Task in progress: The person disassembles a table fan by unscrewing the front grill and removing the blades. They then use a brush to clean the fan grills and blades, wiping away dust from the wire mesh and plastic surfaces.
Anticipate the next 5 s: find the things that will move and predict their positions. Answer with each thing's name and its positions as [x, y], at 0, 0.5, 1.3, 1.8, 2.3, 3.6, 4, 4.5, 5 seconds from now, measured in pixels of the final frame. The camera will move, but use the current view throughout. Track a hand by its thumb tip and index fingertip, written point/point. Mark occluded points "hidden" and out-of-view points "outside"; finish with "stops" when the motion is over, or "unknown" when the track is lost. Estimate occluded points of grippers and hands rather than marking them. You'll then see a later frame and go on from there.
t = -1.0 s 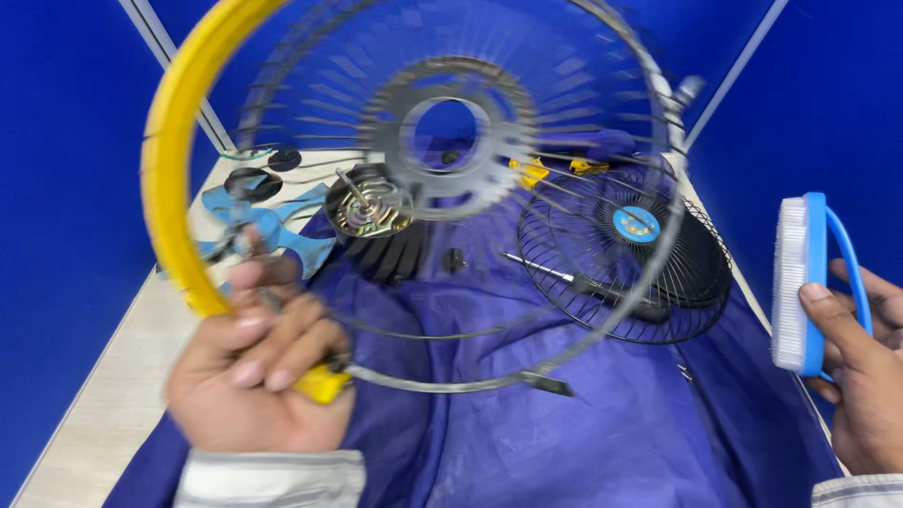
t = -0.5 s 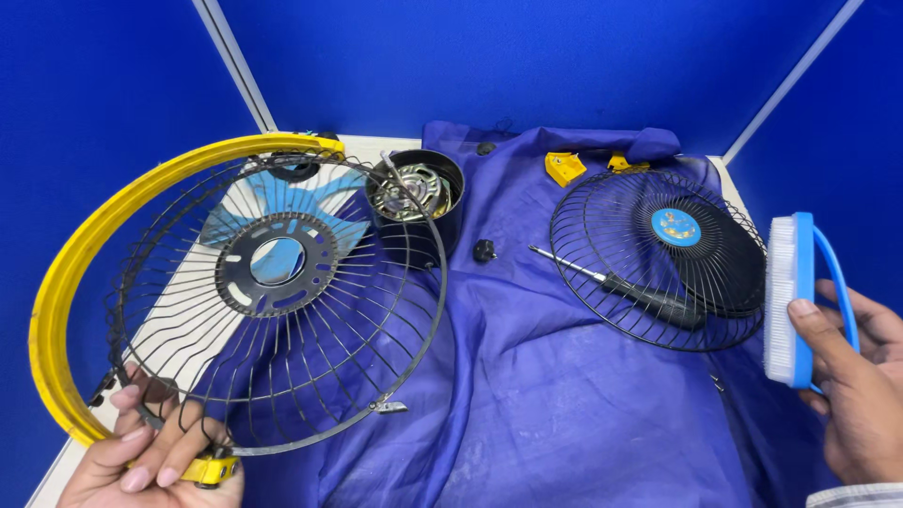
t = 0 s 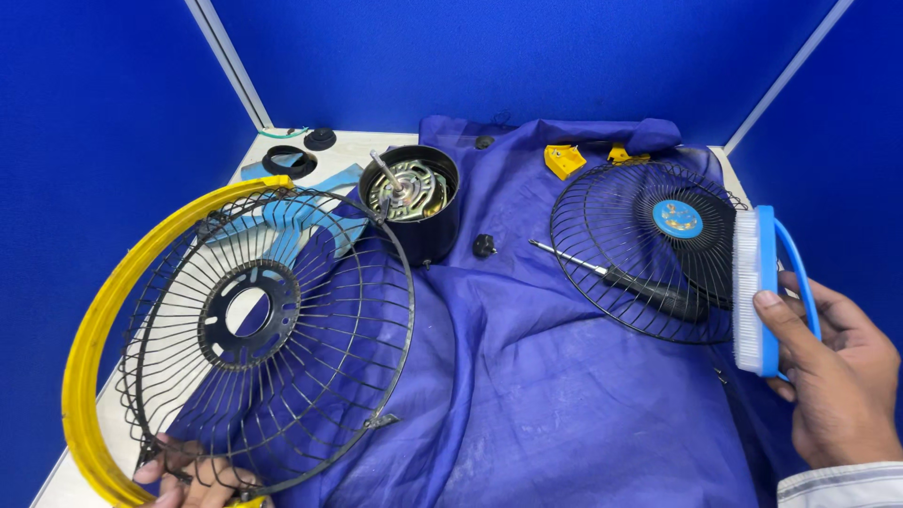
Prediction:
black wire fan grill with yellow rim: [251, 316] [191, 311] [259, 318] [240, 339] [266, 327] stops
blue scrub brush with white bristles: [763, 291] [718, 270] [578, 236] [507, 201] [510, 199] [510, 205] [495, 212] [504, 203] [550, 213]
light blue five-blade fan propeller: [293, 214] [293, 214] [293, 214] [293, 214] [293, 214] [303, 173] [312, 71] [398, 83] [495, 84]
left hand: [148, 467]/[122, 448] [168, 495]/[154, 502] [217, 454]/[189, 441] [231, 444]/[172, 480] [331, 282]/[242, 231] [326, 202]/[289, 154] [333, 113]/[311, 30] [383, 137]/[433, 92] [476, 105]/[523, 111]
right hand: [763, 303]/[779, 284] [713, 285]/[734, 260] [605, 230]/[614, 209] [492, 243]/[494, 201] [498, 258]/[491, 214] [499, 251]/[530, 182] [498, 263]/[532, 188] [501, 251]/[539, 182] [545, 230]/[550, 192]

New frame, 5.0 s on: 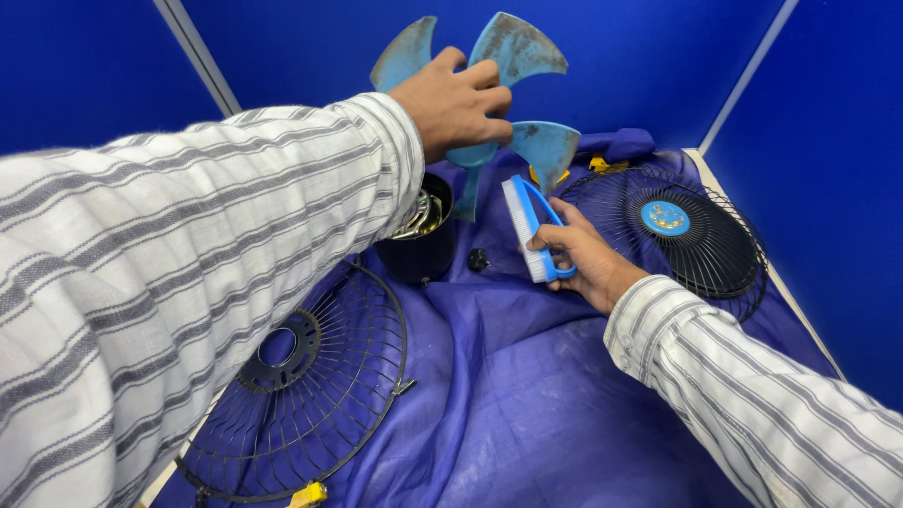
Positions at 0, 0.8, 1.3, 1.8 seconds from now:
blue scrub brush with white bristles: [535, 229] [598, 274] [601, 277] [690, 287]
light blue five-blade fan propeller: [474, 116] [548, 196] [543, 202] [570, 184]
left hand: [458, 135]/[502, 138] [552, 231]/[553, 176] [531, 215]/[527, 248] [571, 183]/[557, 212]
right hand: [531, 245]/[534, 210] [607, 252]/[585, 265] [607, 259]/[589, 266] [695, 265]/[673, 269]

